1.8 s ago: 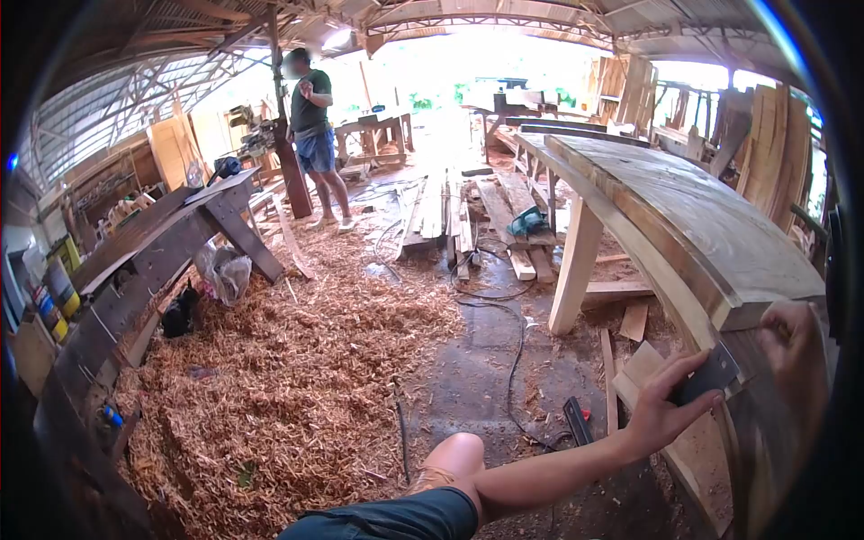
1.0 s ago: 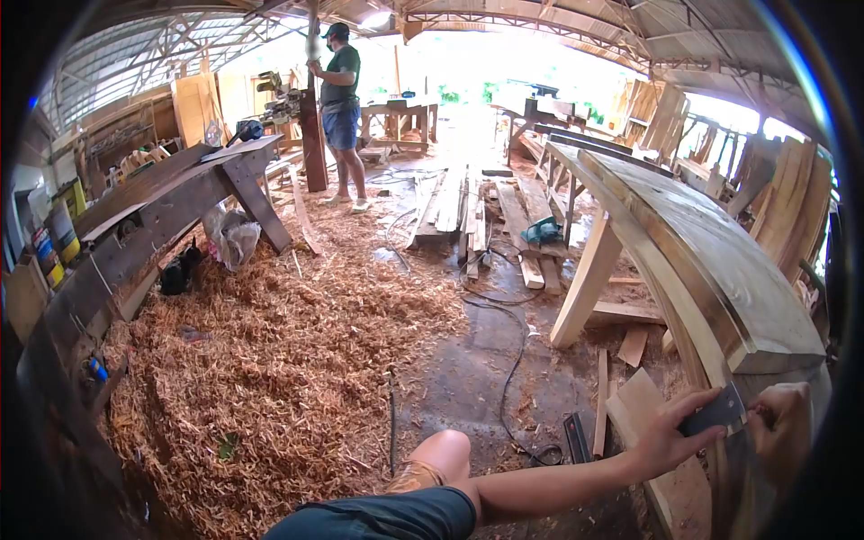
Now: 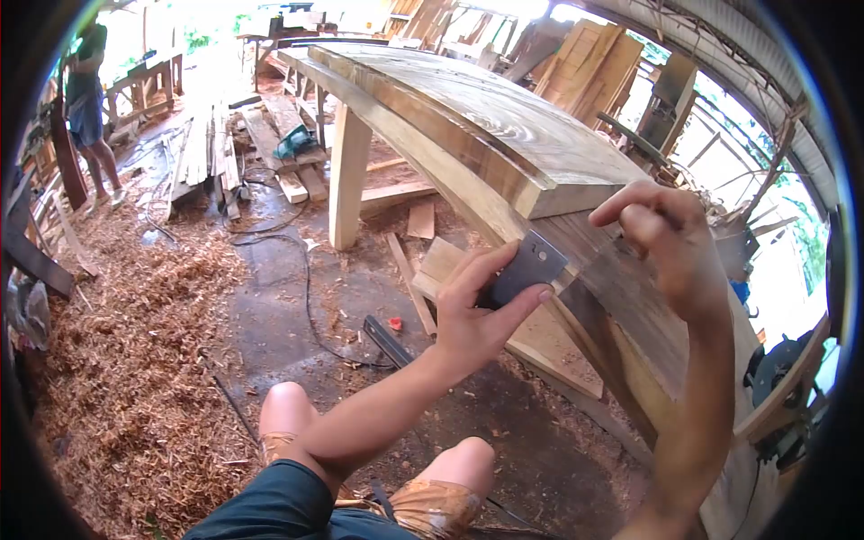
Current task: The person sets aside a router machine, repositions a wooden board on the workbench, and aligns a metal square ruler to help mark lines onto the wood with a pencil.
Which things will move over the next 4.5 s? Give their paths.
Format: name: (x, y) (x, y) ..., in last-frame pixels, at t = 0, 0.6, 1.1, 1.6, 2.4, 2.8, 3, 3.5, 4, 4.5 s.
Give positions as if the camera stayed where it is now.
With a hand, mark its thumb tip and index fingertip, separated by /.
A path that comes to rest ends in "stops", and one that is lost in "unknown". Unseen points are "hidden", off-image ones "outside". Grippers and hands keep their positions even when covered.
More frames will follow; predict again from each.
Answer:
metal try square: (510, 279) (510, 281) (512, 281) (509, 283) (510, 286) (508, 286) (509, 285) (505, 285) (324, 412) (195, 315)
yellow pencil: (624, 232) (611, 229) (600, 247) (594, 250) (591, 249) (591, 250) (605, 235) (643, 191) (425, 81) (406, 75)
left hand: (536, 292)/(514, 246) (541, 293)/(513, 242) (541, 292)/(514, 243) (537, 292)/(511, 246) (538, 294)/(514, 246) (538, 293)/(512, 244) (538, 293)/(513, 245) (534, 295)/(508, 248) (440, 376)/(437, 340) (217, 315)/(209, 283)
right hand: (625, 207)/(602, 224) (593, 243)/(583, 227) (581, 263)/(577, 250) (575, 263)/(571, 250) stops

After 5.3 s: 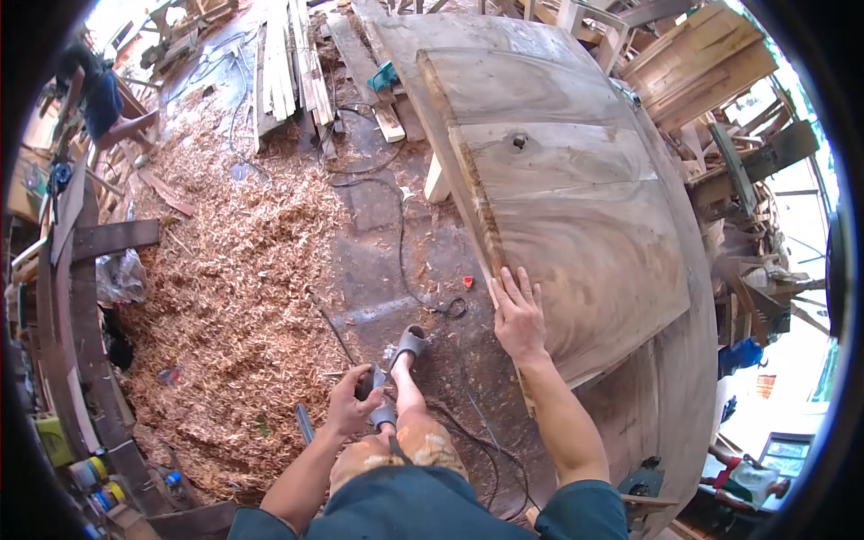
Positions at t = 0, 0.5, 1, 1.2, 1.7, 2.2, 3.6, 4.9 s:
metal try square: (365, 386) (366, 252) (372, 95) (384, 84) (387, 95) (309, 187) (336, 115) (345, 133)
wide wooden board with a knot hole: (560, 182) (560, 182) (561, 154) (557, 168) (559, 173) (540, 199) (512, 144) (512, 144)
left hand: (377, 392)/(368, 371) (391, 261)/(377, 243) (430, 52)/(413, 53) (436, 55)/(424, 54) (424, 56)/(418, 57) (361, 125)/(354, 128) (376, 114)/(374, 119) (349, 134)/(363, 122)
right hand: (502, 306)/(497, 278) (510, 285)/(513, 278) (563, 362)/(576, 368) (562, 379)/(568, 390) (575, 393)/(567, 402) (623, 412)/(619, 422) (368, 98)/(378, 104) (335, 136)/(355, 130)

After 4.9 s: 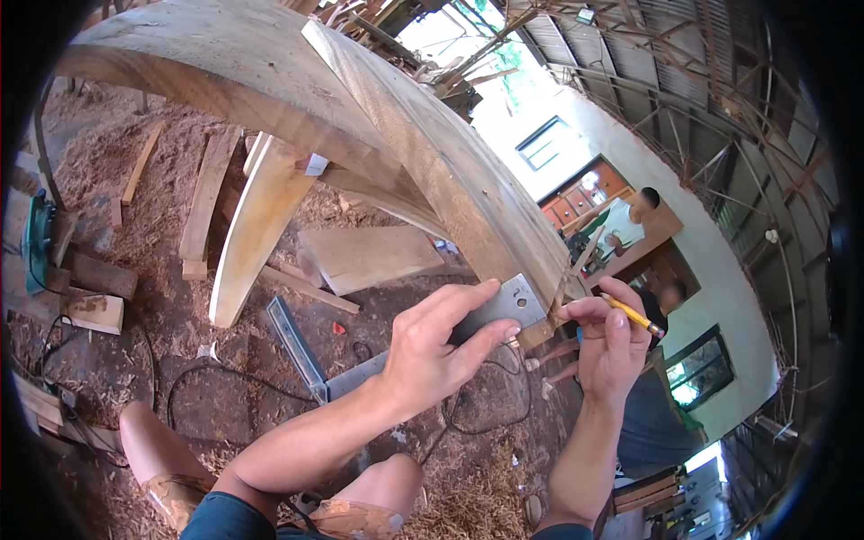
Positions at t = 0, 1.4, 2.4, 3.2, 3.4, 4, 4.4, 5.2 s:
metal try square: (358, 377) (353, 377) (330, 294) (327, 298) (292, 290) (291, 287) (291, 307) (318, 307)
yellow pencil: (630, 313) (585, 321) (579, 330) (576, 329) (579, 332) (604, 316) (587, 319) (580, 321)
left hand: (510, 328)/(493, 284) (512, 329)/(494, 284) (519, 257)/(482, 191) (514, 256)/(475, 201) (514, 253)/(477, 194) (514, 253)/(477, 195) (510, 257)/(473, 196) (514, 256)/(473, 201)
right hand: (607, 319)/(601, 280) (558, 326)/(562, 312) (555, 324)/(559, 318) (554, 327)/(556, 318) (553, 329)/(560, 320) (569, 320)/(576, 305) (557, 323)/(562, 312) (555, 320)/(559, 313)

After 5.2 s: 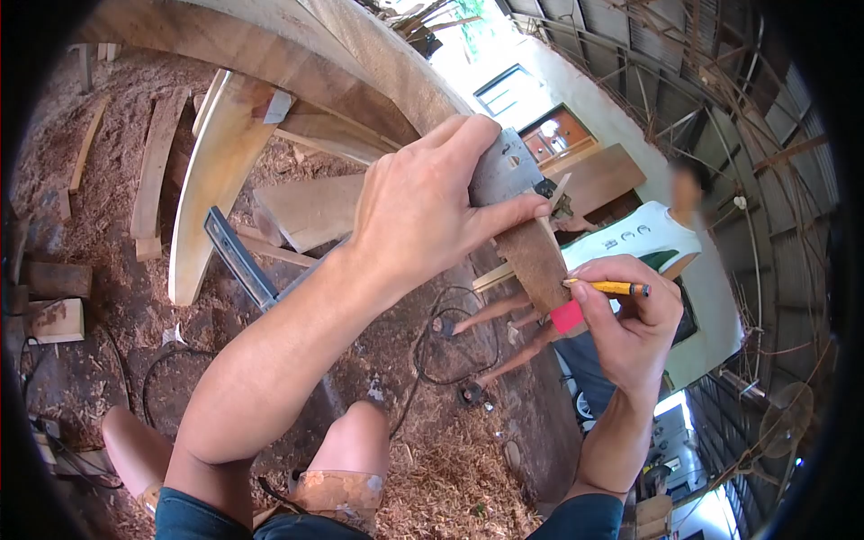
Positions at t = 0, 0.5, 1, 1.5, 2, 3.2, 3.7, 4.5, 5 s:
metal try square: (297, 283) (256, 289) (432, 233) (463, 262) (324, 381) (318, 384) (318, 381) outside hidden
yellow pencil: (607, 286) (639, 234) (600, 218) (563, 205) (575, 222) (591, 283) (592, 286) (472, 122) (475, 139)
left hand: (535, 211)/(486, 144) (537, 214)/(487, 137) (501, 255)/(465, 173) (512, 279)/(512, 211) (520, 291)/(523, 221) (531, 303)/(534, 230) (531, 302)/(531, 230) (505, 404)/(467, 312) (780, 296)/(738, 244)
right hand: (578, 284)/(585, 276) (624, 231)/(619, 216) (566, 208)/(553, 195) (570, 210)/(555, 197) (567, 225)/(555, 216) (556, 277)/(567, 274) (556, 276)/(569, 276) (490, 112)/(499, 115) (573, 211)/(583, 187)

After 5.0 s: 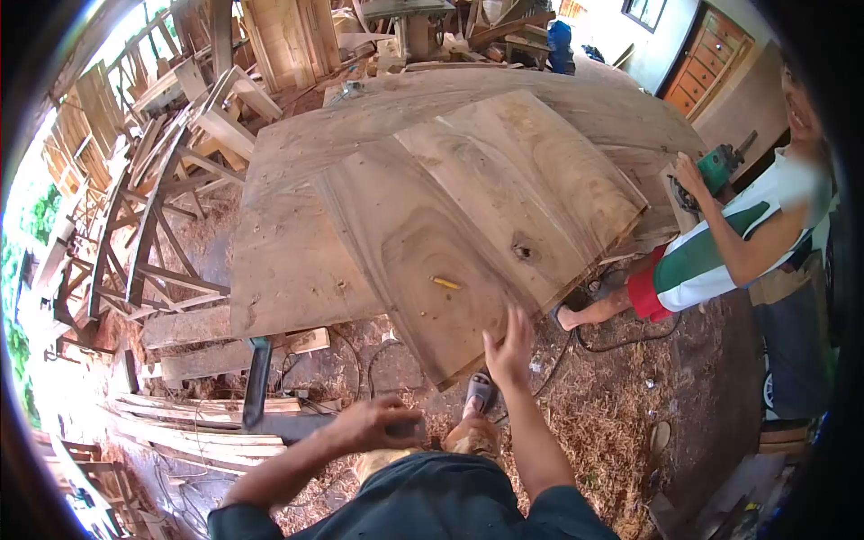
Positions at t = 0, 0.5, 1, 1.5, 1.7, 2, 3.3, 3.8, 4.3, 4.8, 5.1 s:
metal try square: (290, 427) (365, 278) (363, 208) (341, 138) stops
yellow pencil: (447, 283) (447, 283) (447, 283) (447, 283) (447, 283) (438, 265) hidden hidden hidden hidden hidden
wide wooden board with a knot hole: (493, 216) (493, 216) (493, 216) (493, 216) (493, 216) (493, 216) (480, 226) (467, 220) (464, 217) (469, 220) (472, 218)
left hand: (413, 447)/(419, 416) (485, 307)/(491, 281) (450, 219)/(457, 201) (430, 183)/(432, 181) (448, 257)/(454, 245) (437, 263)/(438, 256) (344, 145)/(336, 141) (349, 300)/(324, 292) (337, 335)/(330, 338) (523, 319)/(524, 289) (530, 311)/(537, 291)
right hand: (486, 335)/(513, 307) (581, 446)/(585, 450) (544, 407)/(544, 413) (536, 432)/(534, 438) (533, 408)/(536, 414) (559, 311)/(548, 320) (564, 294)/(554, 312) (603, 270)/(588, 279) (589, 283)/(577, 300) stops

